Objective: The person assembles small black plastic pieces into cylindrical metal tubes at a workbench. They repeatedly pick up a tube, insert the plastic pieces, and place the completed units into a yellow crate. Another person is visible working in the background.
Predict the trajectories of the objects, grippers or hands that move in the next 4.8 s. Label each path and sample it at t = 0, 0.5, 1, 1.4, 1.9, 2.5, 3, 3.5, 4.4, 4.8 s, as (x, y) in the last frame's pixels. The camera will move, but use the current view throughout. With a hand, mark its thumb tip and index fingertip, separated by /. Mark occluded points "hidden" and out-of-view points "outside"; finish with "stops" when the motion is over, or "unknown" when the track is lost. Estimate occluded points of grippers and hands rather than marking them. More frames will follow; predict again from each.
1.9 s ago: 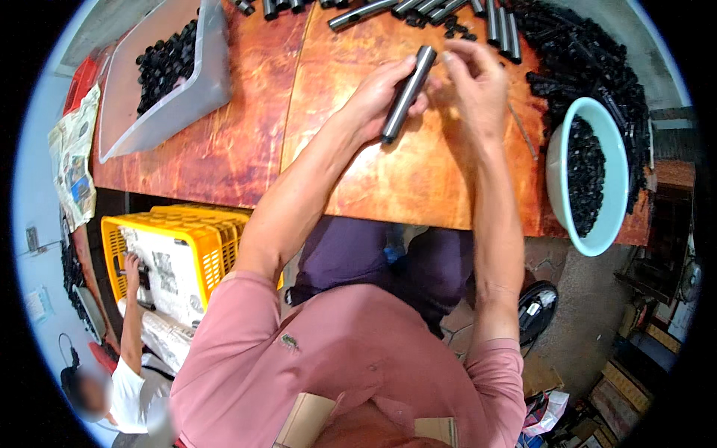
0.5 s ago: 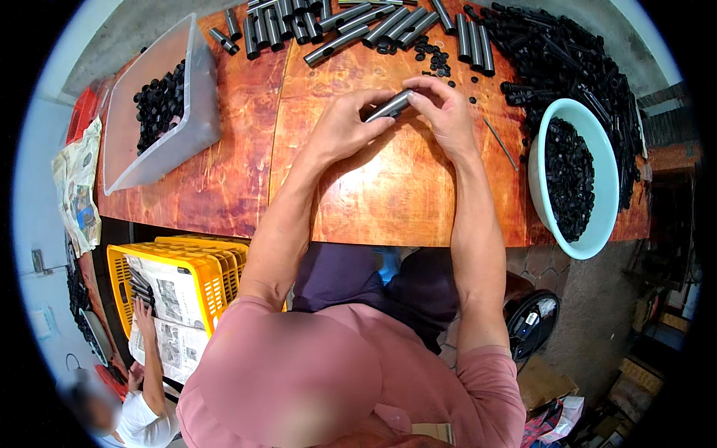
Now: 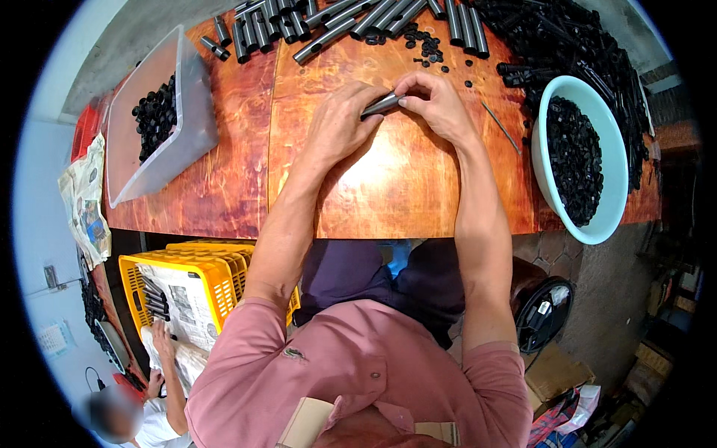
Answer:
metal tube with black insert: (379, 105) (380, 106) (380, 107) (384, 109) (380, 114) (380, 122) (386, 99) (314, 132) (203, 284) (207, 278)
left hand: (379, 114)/(382, 92) (381, 117)/(378, 96) (381, 120)/(375, 101) (384, 123)/(381, 102) (388, 124)/(382, 105) (390, 128)/(384, 110) (384, 112)/(370, 95) (306, 103)/(332, 109) (201, 274)/(208, 280) (210, 271)/(216, 281)
right hand: (401, 99)/(397, 93) (406, 107)/(406, 102) (407, 107)/(408, 102) (406, 84)/(407, 81) (378, 58)/(389, 57) (382, 59)/(394, 55) (405, 41)/(409, 44) (418, 46)/(420, 55) (427, 42)/(428, 49) (424, 42)/(425, 51)

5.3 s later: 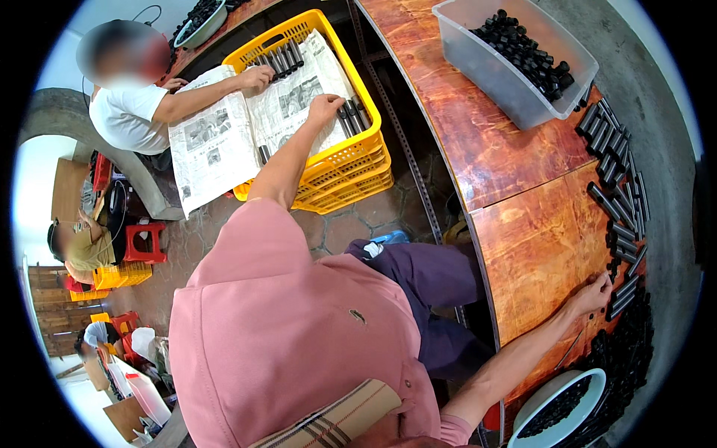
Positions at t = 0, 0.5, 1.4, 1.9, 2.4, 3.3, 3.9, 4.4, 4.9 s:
metal tube with side hole: (603, 202) (603, 202) (603, 202) (603, 202) (603, 202) (586, 229) (583, 237) stops
left hand: (343, 101)/(339, 99) (347, 101)/(346, 99) (351, 104)/(351, 103) (379, 122)/(382, 112) (589, 198)/(599, 180) (601, 211)/(606, 228) (603, 221)/(606, 234) stops
right hand: (607, 272)/(602, 272) (608, 274)/(602, 274) (607, 276)/(603, 274) (600, 271)/(595, 272) (599, 263)/(594, 263) (598, 265)/(592, 266) (600, 273)/(596, 274) (601, 334)/(601, 333) (597, 342)/(599, 340)

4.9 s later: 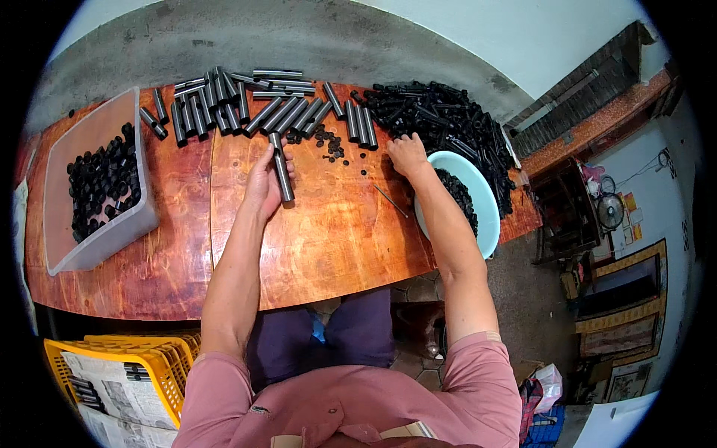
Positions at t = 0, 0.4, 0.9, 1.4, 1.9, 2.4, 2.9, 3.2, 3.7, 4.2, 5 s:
metal tube with side hole: (281, 168) (279, 168) (286, 172) (283, 171) (283, 165) (268, 158) (279, 164) (283, 168) (279, 166) (257, 155) (253, 156)
long black plastic insert: hidden (392, 120) (337, 148) (320, 166) (314, 176) (317, 188) (320, 186) (310, 185) (306, 181) (292, 200) (290, 205)
left hand: (270, 144)/(286, 140) (268, 145)/(283, 141) (285, 150)/(295, 144) (291, 151)/(295, 146) (264, 143)/(287, 140) (250, 144)/(271, 135) (271, 144)/(286, 142) (291, 151)/(293, 149) (278, 146)/(288, 146) (236, 144)/(254, 141) (231, 143)/(251, 140)
right hand: (398, 156)/(397, 153) (396, 127)/(401, 118) (365, 144)/(364, 140) (346, 171)/(347, 165) (325, 187)/(322, 186) (331, 193)/(320, 198) (334, 192)/(318, 198) (327, 185)/(314, 195) (319, 187)/(303, 194) (304, 220)/(303, 212) (298, 220)/(299, 211)

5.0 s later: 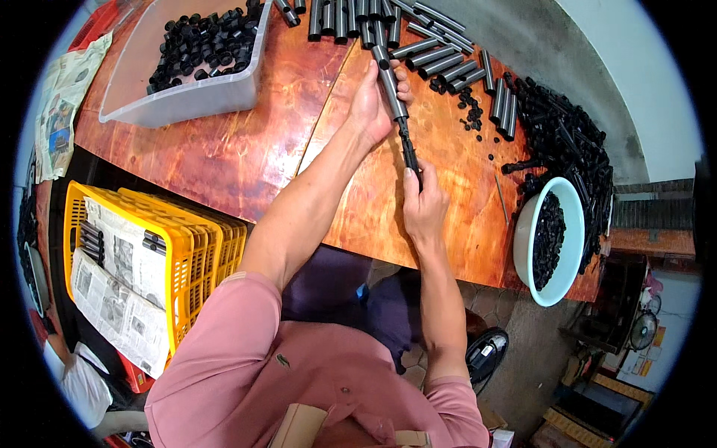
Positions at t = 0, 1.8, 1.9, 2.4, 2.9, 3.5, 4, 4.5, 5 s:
metal tube with side hole: (389, 83) (479, 111) (481, 113) (480, 123) (481, 123) (471, 104) (380, 74) (361, 83) (371, 86)
long black plastic insert: (409, 151) (432, 168) (431, 168) (427, 167) (427, 165) (429, 161) (403, 133) (400, 140) (407, 147)
left hand: (370, 59)/(395, 66) (463, 151)/(468, 143) (459, 149)/(463, 146) (451, 147)/(455, 153) (449, 143)/(449, 161) (450, 119)/(457, 137) (348, 45)/(390, 52) (323, 55)/(359, 61) (336, 56)/(371, 68)
right hand: (410, 170)/(414, 161) (483, 114)/(470, 112) (483, 117)/(470, 115) (482, 124)/(471, 122) (480, 125)/(470, 123) (475, 124)/(459, 118) (404, 140)/(398, 136) (443, 135)/(442, 118) (461, 137)/(448, 119)

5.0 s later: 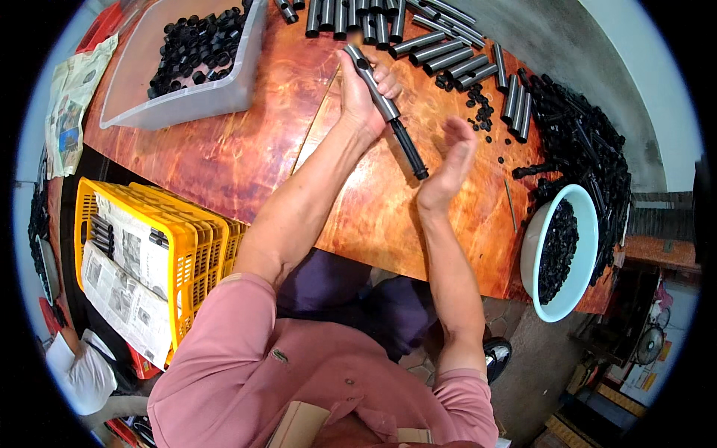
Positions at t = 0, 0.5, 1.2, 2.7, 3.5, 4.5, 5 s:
metal tube with side hole: (371, 83) (386, 88) (379, 87) (414, 113) (424, 128) (421, 119) (412, 109)
long black plastic insert: (408, 148) (414, 150) (411, 143) (419, 170) (425, 177) (431, 163) (431, 150)
left hand: (334, 52)/(371, 63) (351, 54)/(390, 69) (344, 57)/(382, 66) (398, 76)/(426, 86) (410, 91)/(438, 101) (409, 78)/(429, 98) (399, 72)/(413, 82)
right hand: (464, 139)/(452, 118) (456, 136)/(459, 112) (475, 143)/(468, 117) (463, 137)/(450, 120) (474, 134)/(460, 119) (487, 133)/(459, 113) (470, 125)/(452, 122)

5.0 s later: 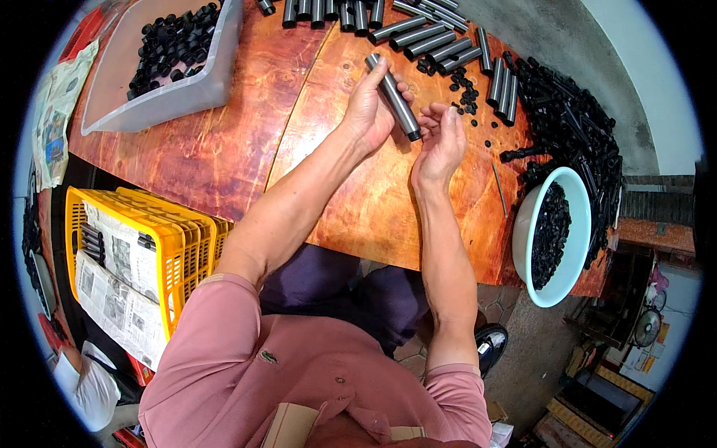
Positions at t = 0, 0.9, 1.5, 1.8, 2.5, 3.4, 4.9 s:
metal tube with side hole: (393, 95) (381, 86) (383, 91) (381, 87) (405, 85) (399, 83) (375, 84)
long black plastic insert: (414, 136) (404, 126) (386, 139) hidden hidden hidden hidden
left hand: (379, 58)/(393, 67) (372, 48)/(377, 53) (368, 54)/(399, 55) (369, 52)/(405, 52) (189, 29)/(192, 26) outside (343, 45)/(362, 42)
right hand: (453, 109)/(435, 106) (414, 111)/(409, 108) (385, 118)/(391, 108) (376, 120)/(383, 109) (390, 104)/(392, 97) (383, 106)/(387, 100) (378, 118)/(392, 108)

